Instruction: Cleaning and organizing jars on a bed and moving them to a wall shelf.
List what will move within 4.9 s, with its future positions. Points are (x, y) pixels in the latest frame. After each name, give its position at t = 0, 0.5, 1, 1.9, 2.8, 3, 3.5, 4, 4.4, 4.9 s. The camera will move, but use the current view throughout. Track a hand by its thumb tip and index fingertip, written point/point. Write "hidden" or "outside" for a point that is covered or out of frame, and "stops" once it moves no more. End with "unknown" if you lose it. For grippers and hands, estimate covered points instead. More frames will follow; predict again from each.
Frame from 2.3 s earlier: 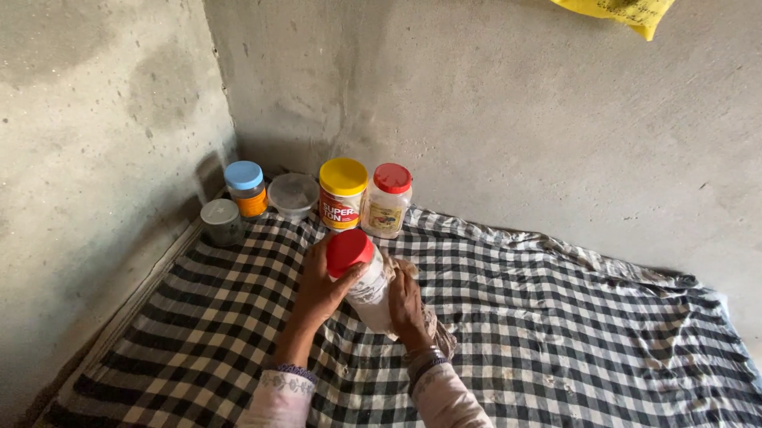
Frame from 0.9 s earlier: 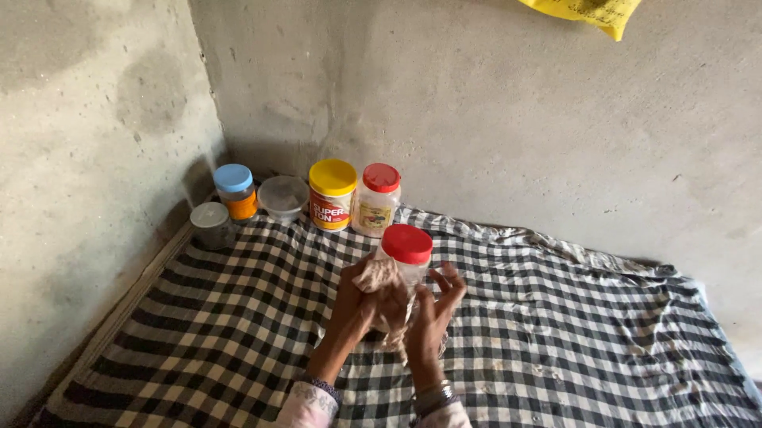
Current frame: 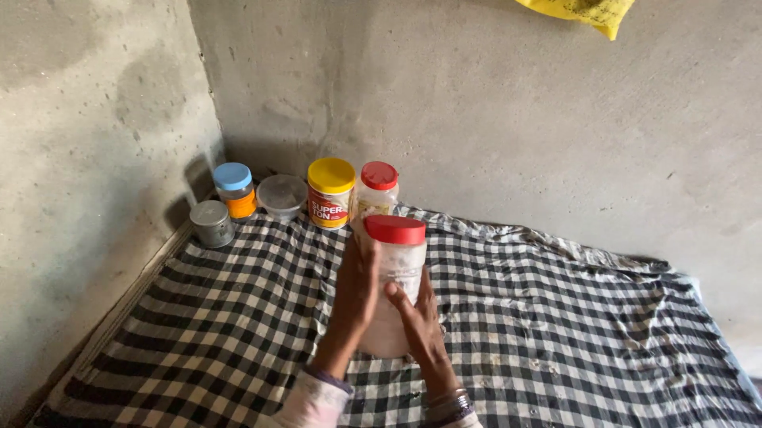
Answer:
large translucent jar with red lid: (391, 285) (410, 273) (448, 249) (391, 283) (402, 271) (425, 261) (462, 224) (445, 239) (448, 245) (414, 243)
beige wiping rag: (361, 235) (364, 336) (412, 243) (350, 250) (364, 238) (376, 246) (384, 265) (372, 266) (381, 262) (367, 253)
left hand: (371, 245)/(364, 227) (365, 248)/(378, 256) (431, 284)/(414, 229) (369, 259)/(380, 231) (359, 240)/(382, 235) (358, 247)/(383, 240) (384, 285)/(399, 298) (376, 265)/(402, 265) (376, 254)/(384, 243) (388, 254)/(375, 237)
right hand: (391, 286)/(414, 259) (426, 273)/(440, 259) (440, 266)/(477, 255) (422, 272)/(415, 256) (412, 278)/(436, 242) (441, 263)/(455, 241) (445, 244)/(488, 229) (436, 257)/(485, 247) (455, 260)/(469, 237) (402, 271)/(451, 238)

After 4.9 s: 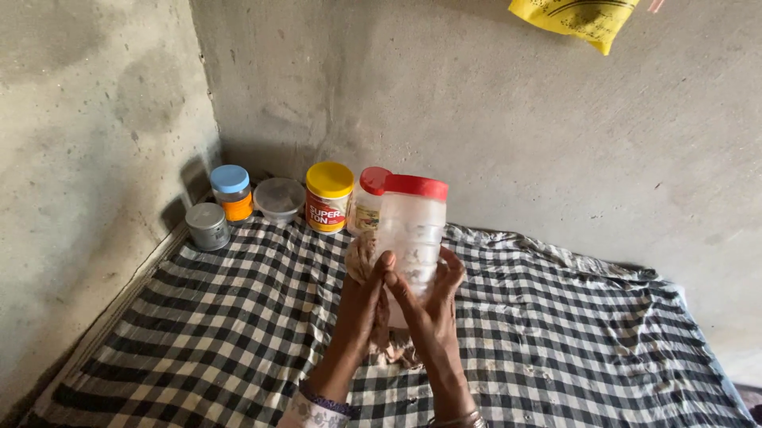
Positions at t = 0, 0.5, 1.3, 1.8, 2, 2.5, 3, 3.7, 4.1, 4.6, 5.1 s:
large translucent jar with red lid: (410, 250) (374, 268) (364, 277) (374, 286) (374, 277) (377, 274) (365, 269) (353, 257) (365, 275) (345, 254) (346, 264)
beige wiping rag: (363, 259) (349, 328) (335, 333) (335, 338) (343, 357) (418, 264) (401, 250) (372, 275) (378, 242) (361, 295) (394, 282)
left hand: (384, 261)/(371, 243) (349, 255)/(363, 241) (339, 247)/(350, 233) (330, 243)/(349, 234) (327, 242)/(350, 235) (364, 260)/(370, 248) (359, 257)/(357, 244) (342, 253)/(342, 239) (359, 256)/(346, 233) (337, 247)/(332, 233) (321, 254)/(332, 238)
right hand: (398, 277)/(447, 244) (400, 288)/(408, 260) (398, 300)/(405, 264) (399, 319)/(400, 283) (384, 306)/(403, 268) (399, 281)/(413, 259) (371, 281)/(383, 263) (357, 302)/(374, 262) (389, 254)/(400, 216) (356, 312)/(370, 267) (400, 291)/(397, 264)

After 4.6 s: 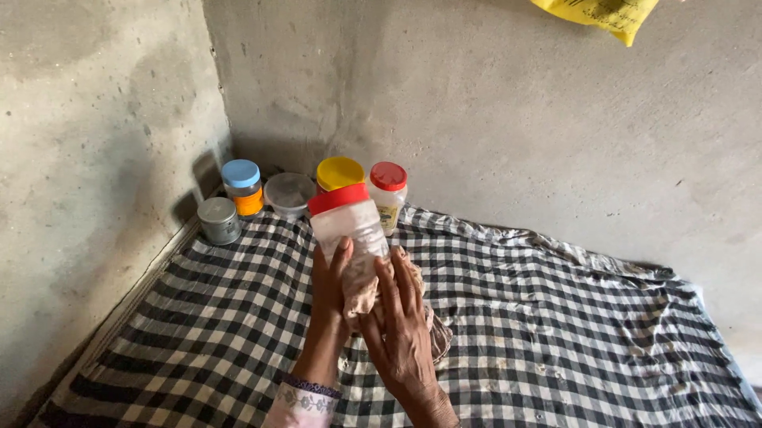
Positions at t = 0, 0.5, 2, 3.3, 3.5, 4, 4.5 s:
large translucent jar with red lid: (356, 250) (357, 259) (383, 273) (459, 249) (464, 248) (475, 238) (477, 246)
beige wiping rag: (371, 291) (404, 279) (423, 261) (421, 247) (399, 237) (414, 305) (392, 248)
left hand: (348, 242)/(343, 228) (332, 249)/(343, 234) (343, 246)/(390, 245) (413, 274)/(429, 265) (403, 269)/(413, 237) (388, 265)/(419, 268) (411, 276)/(398, 250)
right hand: (366, 308)/(381, 263) (411, 288)/(408, 261) (417, 286)/(415, 262) (442, 269)/(456, 251) (438, 268)/(475, 253) (430, 269)/(510, 254) (439, 268)/(506, 256)

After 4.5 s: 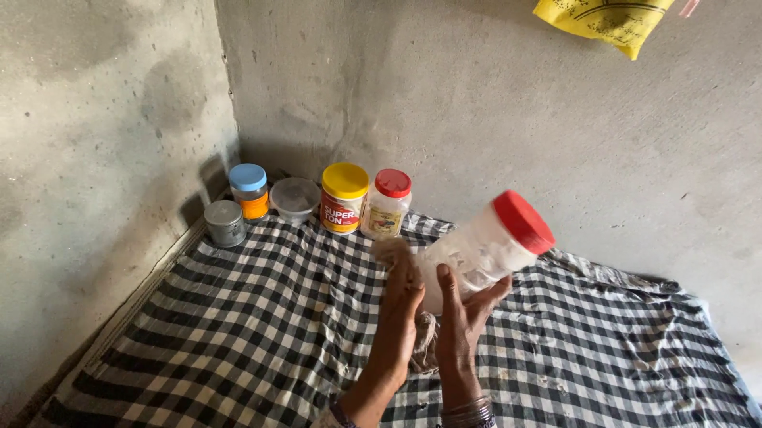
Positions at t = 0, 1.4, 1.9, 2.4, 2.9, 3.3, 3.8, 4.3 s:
large translucent jar with red lid: (479, 252) (395, 281) (397, 298) (403, 305) (399, 275) (402, 278) (403, 308) (375, 269)
beige wiping rag: (394, 253) (348, 252) (382, 248) (416, 244) (448, 240) (450, 251) (442, 260) (407, 260)
left hand: (414, 281)/(401, 255) (401, 270)/(366, 226) (372, 278)/(387, 252) (372, 272)/(407, 264) (417, 287)/(378, 234) (414, 292)/(391, 239) (388, 295)/(410, 269) (379, 259)/(377, 242)
right hand: (442, 274)/(508, 263) (383, 315)/(430, 257) (419, 321)/(425, 273) (421, 332)/(433, 276) (398, 310)/(452, 250) (436, 258)/(458, 236) (452, 242)/(430, 230) (388, 291)/(387, 275)

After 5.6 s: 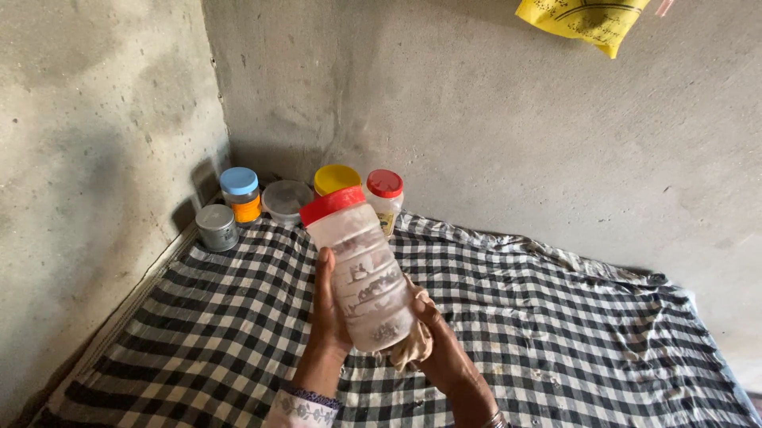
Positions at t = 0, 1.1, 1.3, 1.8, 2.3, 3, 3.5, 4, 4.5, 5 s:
large translucent jar with red lid: (361, 270) (385, 273) (377, 261) (367, 256) (383, 267) (399, 256) (407, 255) (377, 287) (368, 303) (376, 300)
beige wiping rag: (413, 333) (419, 230) (403, 246) (416, 289) (427, 307) (362, 264) (374, 252) (327, 258) (313, 251) (323, 246)
left hand: (322, 256)/(366, 247) (374, 267)/(373, 237) (366, 255)/(358, 240) (334, 255)/(358, 246) (343, 256)/(383, 254) (350, 256)/(368, 243) (383, 257)/(374, 230) (371, 266)/(339, 235) (342, 258)/(336, 235) (360, 256)/(324, 223)
right hand: (420, 301)/(401, 289) (396, 251)/(409, 211) (381, 280)/(379, 258) (421, 284)/(424, 276) (404, 297)/(401, 265) (402, 291)/(424, 247) (389, 301)/(438, 245) (381, 338)/(411, 257) (381, 343)/(393, 276) (373, 346)/(399, 270)

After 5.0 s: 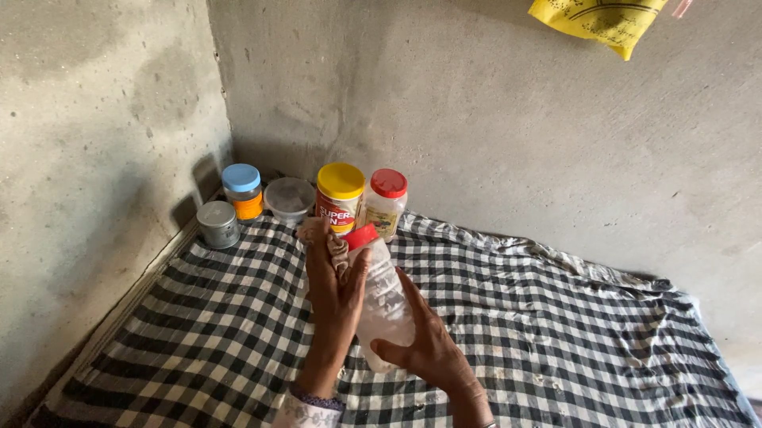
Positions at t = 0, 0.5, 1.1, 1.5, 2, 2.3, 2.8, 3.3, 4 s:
large translucent jar with red lid: (379, 298) (381, 317) (382, 309) (382, 316) (384, 320) (394, 288) (440, 258) (417, 268) (364, 303)
beige wiping rag: (326, 244) (341, 259) (339, 252) (341, 259) (337, 251) (363, 263) (393, 275) (367, 282) (321, 294)
left hand: (364, 254)/(327, 220) (340, 255)/(344, 225) (345, 246)/(338, 223) (337, 248)/(349, 235) (333, 254)/(356, 253) (359, 258)/(379, 269) (392, 283)/(400, 261) (365, 269)/(375, 274) (332, 293)/(314, 282)
right hand: (375, 344)/(401, 269) (413, 344)/(411, 287) (410, 322)/(410, 284) (391, 351)/(397, 279) (414, 340)/(402, 297) (401, 320)/(420, 281) (430, 283)/(452, 260) (388, 303)/(446, 262) (340, 340)/(394, 286)

